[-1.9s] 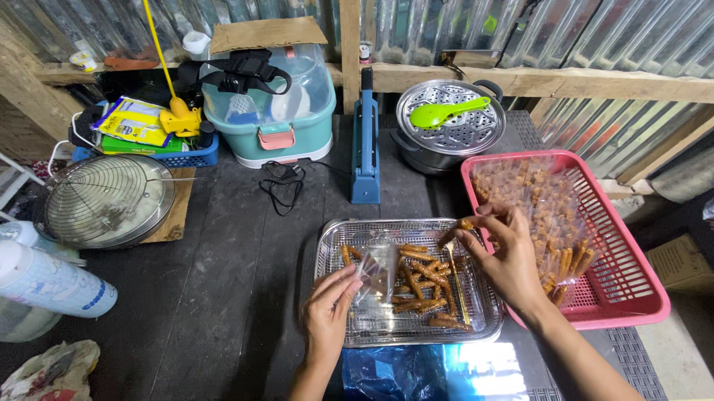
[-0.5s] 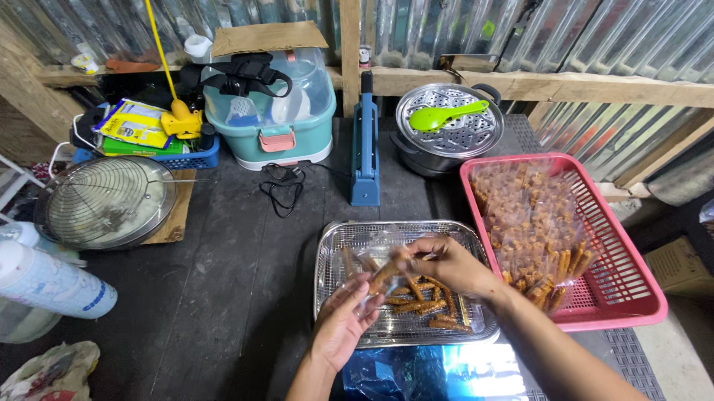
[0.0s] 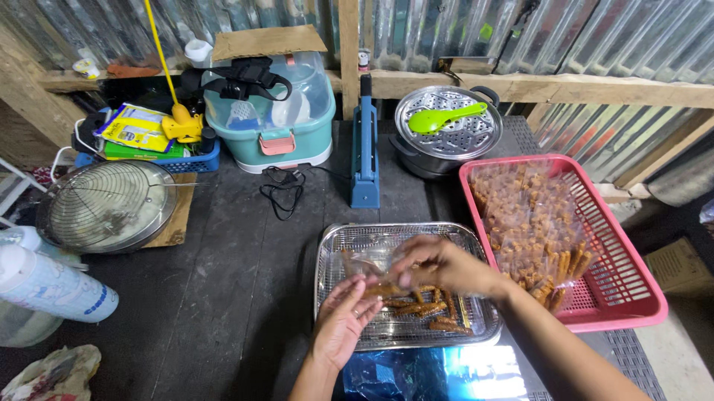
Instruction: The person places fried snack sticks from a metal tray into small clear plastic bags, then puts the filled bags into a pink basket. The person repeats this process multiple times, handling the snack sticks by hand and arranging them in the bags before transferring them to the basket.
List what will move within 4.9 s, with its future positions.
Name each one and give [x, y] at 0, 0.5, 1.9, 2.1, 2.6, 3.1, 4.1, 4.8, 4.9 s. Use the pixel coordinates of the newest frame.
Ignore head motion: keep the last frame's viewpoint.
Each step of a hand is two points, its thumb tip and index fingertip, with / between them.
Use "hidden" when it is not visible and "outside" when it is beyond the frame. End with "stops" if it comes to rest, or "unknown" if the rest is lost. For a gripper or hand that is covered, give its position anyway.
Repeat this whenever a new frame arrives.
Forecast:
small clear plastic bag: [370, 278] [346, 273] [379, 280] [382, 282] [354, 278] [348, 274] [351, 276] stops
fried snack stick: [385, 290] [357, 283] [381, 293] [387, 302] [358, 293] [354, 291] [358, 292] stops
fried snack stick: hidden hidden [412, 270] [393, 287] [354, 284] [350, 282] [353, 283] hidden hidden
fried snack stick: hidden hidden hidden hidden hidden [412, 258] [419, 256] [356, 276] [355, 274]
left hand: [359, 287]/[362, 279] [339, 281]/[341, 274] [357, 286]/[362, 276] [365, 284]/[378, 278] [332, 280]/[344, 273] stops
right hand: [410, 278]/[399, 272] [443, 286]/[449, 270] [438, 279]/[435, 262] [415, 293]/[405, 275] [432, 249]/[430, 242] [425, 264]/[424, 253] [444, 271]/[439, 254] [426, 264]/[428, 254] [427, 284]/[435, 276]

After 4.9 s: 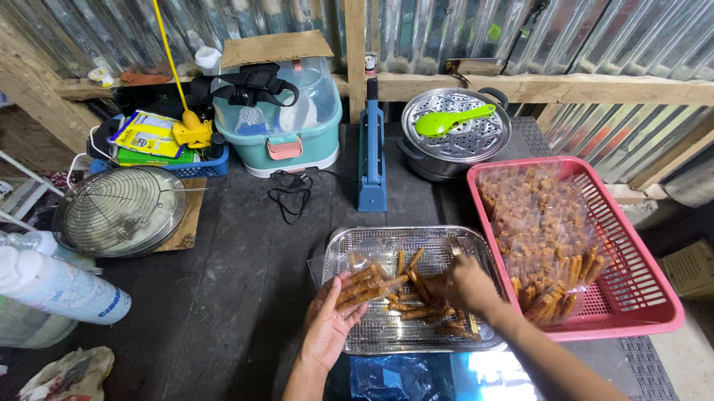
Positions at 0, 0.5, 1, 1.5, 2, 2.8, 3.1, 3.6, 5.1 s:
small clear plastic bag: [359, 282] [359, 281] [381, 286] [360, 287] [358, 287] [363, 288] [364, 288] [391, 302] [360, 293]
fried snack stick: [364, 299] [363, 297] [381, 304] [369, 304] [364, 305] [364, 306] [365, 306] [392, 322] [365, 313]
fried snack stick: hidden [428, 251] [397, 268] [362, 277] [359, 277] [359, 278] [362, 277] hidden hidden
fried snack stick: hidden hidden hidden hidden hidden [444, 300] [431, 263] [396, 282] [355, 277]
left hand: [336, 283]/[347, 276] [337, 281]/[348, 272] [359, 284]/[369, 281] [348, 285]/[355, 284] [341, 285]/[349, 280] [342, 285]/[351, 281] [345, 285]/[354, 278] [372, 291]/[380, 285] [339, 285]/[351, 281]
right hand: [432, 286]/[440, 278] [445, 264]/[451, 255] [426, 275]/[424, 261] [419, 275]/[419, 270] [431, 285]/[440, 277] [446, 289]/[451, 278] [457, 276]/[459, 270] [417, 287]/[415, 277] [440, 279]/[440, 268]

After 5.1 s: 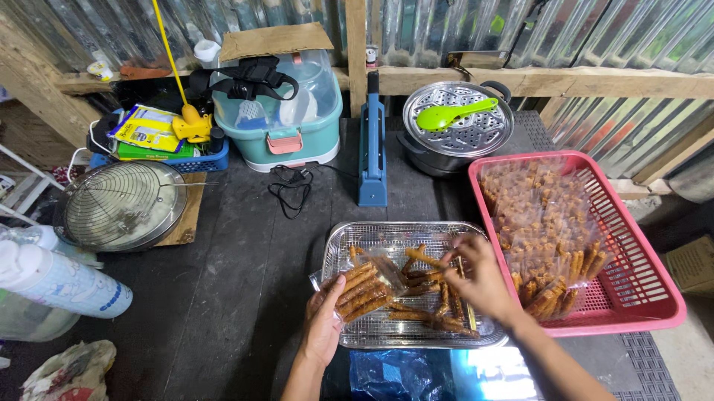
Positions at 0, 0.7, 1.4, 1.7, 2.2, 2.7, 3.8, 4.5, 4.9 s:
small clear plastic bag: [361, 288] [394, 302] [406, 304] [410, 281] [428, 296] [457, 302] [515, 287] hidden hidden
small clear plastic bag: hidden hidden hidden hidden hidden hidden hidden [466, 395] [490, 395]
fried snack stick: [367, 309] [397, 325] [414, 327] hidden hidden hidden hidden hidden hidden
fried snack stick: [426, 260] [393, 280] [399, 284] hidden hidden hidden hidden hidden hidden
left hand: [341, 280]/[353, 276] [368, 283]/[386, 288] [384, 285]/[396, 281] [389, 286]/[397, 272] [411, 301]/[411, 293] [472, 298]/[467, 278] [503, 270]/[507, 264] outside/[474, 394] [501, 399]/[500, 390]
right hand: [442, 274]/[442, 264] [419, 282]/[413, 274] [429, 279]/[420, 269] [455, 248]/[446, 235] [486, 230]/[470, 217] [517, 233]/[516, 217] [597, 276]/[609, 263] [579, 286]/[591, 271] [597, 301]/[609, 283]

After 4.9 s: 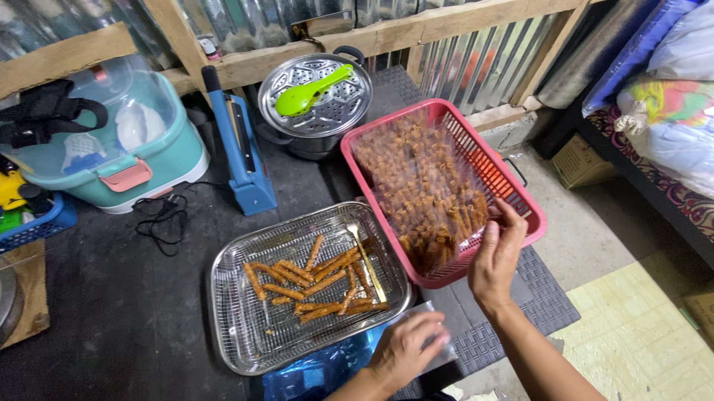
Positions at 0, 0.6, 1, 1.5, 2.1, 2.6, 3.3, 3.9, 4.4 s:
small clear plastic bag: [430, 338] [372, 297] [363, 288] [360, 289] [345, 291] [330, 281] [317, 272] [311, 277] [310, 283]
fried snack stick: hidden hidden hidden hidden hidden hidden [354, 245] [328, 263] [324, 297]
left hand: [439, 337]/[436, 330] [376, 289]/[359, 287] [373, 313]/[376, 314] [358, 304]/[362, 304] [349, 307]/[346, 305] [321, 299]/[315, 295] [310, 298]/[299, 280] [309, 295]/[294, 273] [302, 287]/[277, 266]
right hand: [491, 222]/[498, 202] [408, 244]/[402, 235] [367, 244]/[363, 220] [375, 233]/[368, 222] [373, 228]/[371, 216] [373, 262]/[368, 247] [374, 238]/[373, 227] [346, 244]/[340, 237] [339, 269]/[330, 266]

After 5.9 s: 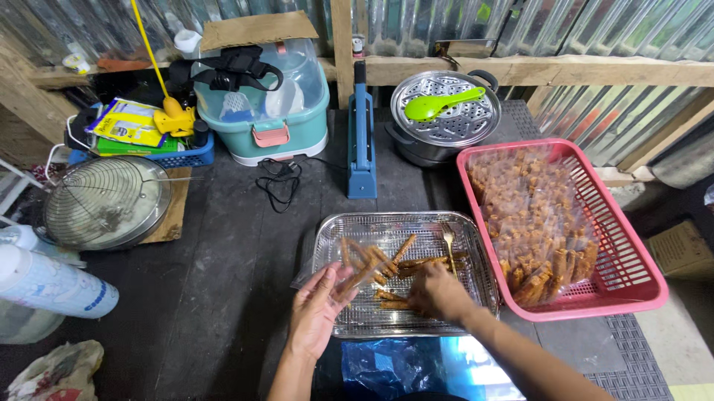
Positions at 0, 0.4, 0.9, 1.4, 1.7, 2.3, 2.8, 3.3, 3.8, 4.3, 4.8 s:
small clear plastic bag: [348, 275] [346, 276] [347, 277] [349, 279] [371, 280] [370, 293] [345, 278] [353, 277] [363, 283] [377, 290] [364, 288]
fried snack stick: [357, 280] [356, 283] [357, 284] [355, 287] [373, 296] [375, 310] [351, 287] [352, 288] [363, 299] [376, 309] [362, 305]
fried snack stick: hidden hidden [403, 307] [416, 263] [407, 270] [375, 300] [347, 280] [349, 282] [361, 290] [376, 298] hidden
fried snack stick: hidden hidden hidden [392, 301] [392, 301] [389, 299] [387, 298] [415, 247] [401, 260] [379, 286] [359, 287]
left hand: [329, 277]/[338, 267] [329, 279]/[338, 269] [330, 279]/[339, 269] [330, 281]/[339, 272] [352, 287]/[361, 279] [362, 291]/[371, 286] [324, 279]/[333, 271] [328, 280]/[337, 272] [342, 286]/[352, 277] [358, 292]/[368, 285] [343, 294]/[351, 286]
right hand: [408, 299]/[410, 293] [409, 326]/[411, 309] [420, 316]/[417, 294] [437, 273]/[437, 265] [432, 276]/[427, 262] [396, 294]/[387, 290] [407, 308]/[403, 295] [437, 261]/[440, 246] [426, 270]/[423, 252] [401, 288]/[393, 273] [411, 270]/[405, 260]

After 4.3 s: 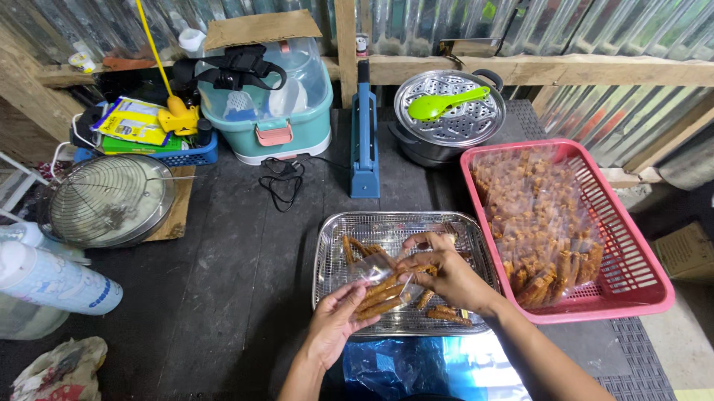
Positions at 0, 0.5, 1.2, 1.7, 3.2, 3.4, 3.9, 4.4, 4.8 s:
small clear plastic bag: [379, 290] [366, 288] [352, 287] [356, 284] [382, 298] [372, 295] [357, 286] stops
fried snack stick: [378, 309] [364, 305] [357, 299] [361, 294] [384, 319] [375, 312] [363, 302] stops
fried snack stick: [382, 286] [361, 287] [347, 282] [351, 278] hidden hidden hidden hidden hidden
fried snack stick: hidden hidden hidden [441, 286] [380, 289] [369, 285] [354, 277] stops
left hand: [360, 292]/[370, 285] [345, 293]/[353, 285] [331, 285]/[340, 275] [334, 281]/[343, 279] [361, 292]/[371, 288] [351, 291]/[360, 286] [334, 283]/[344, 277] stops
right hand: [404, 288]/[396, 273] [414, 270]/[407, 260] [429, 270]/[431, 260] [448, 282]/[440, 262] [397, 296]/[388, 278] [412, 269]/[405, 256] [429, 277]/[432, 262] [429, 274]/[430, 264] [448, 277]/[447, 264]

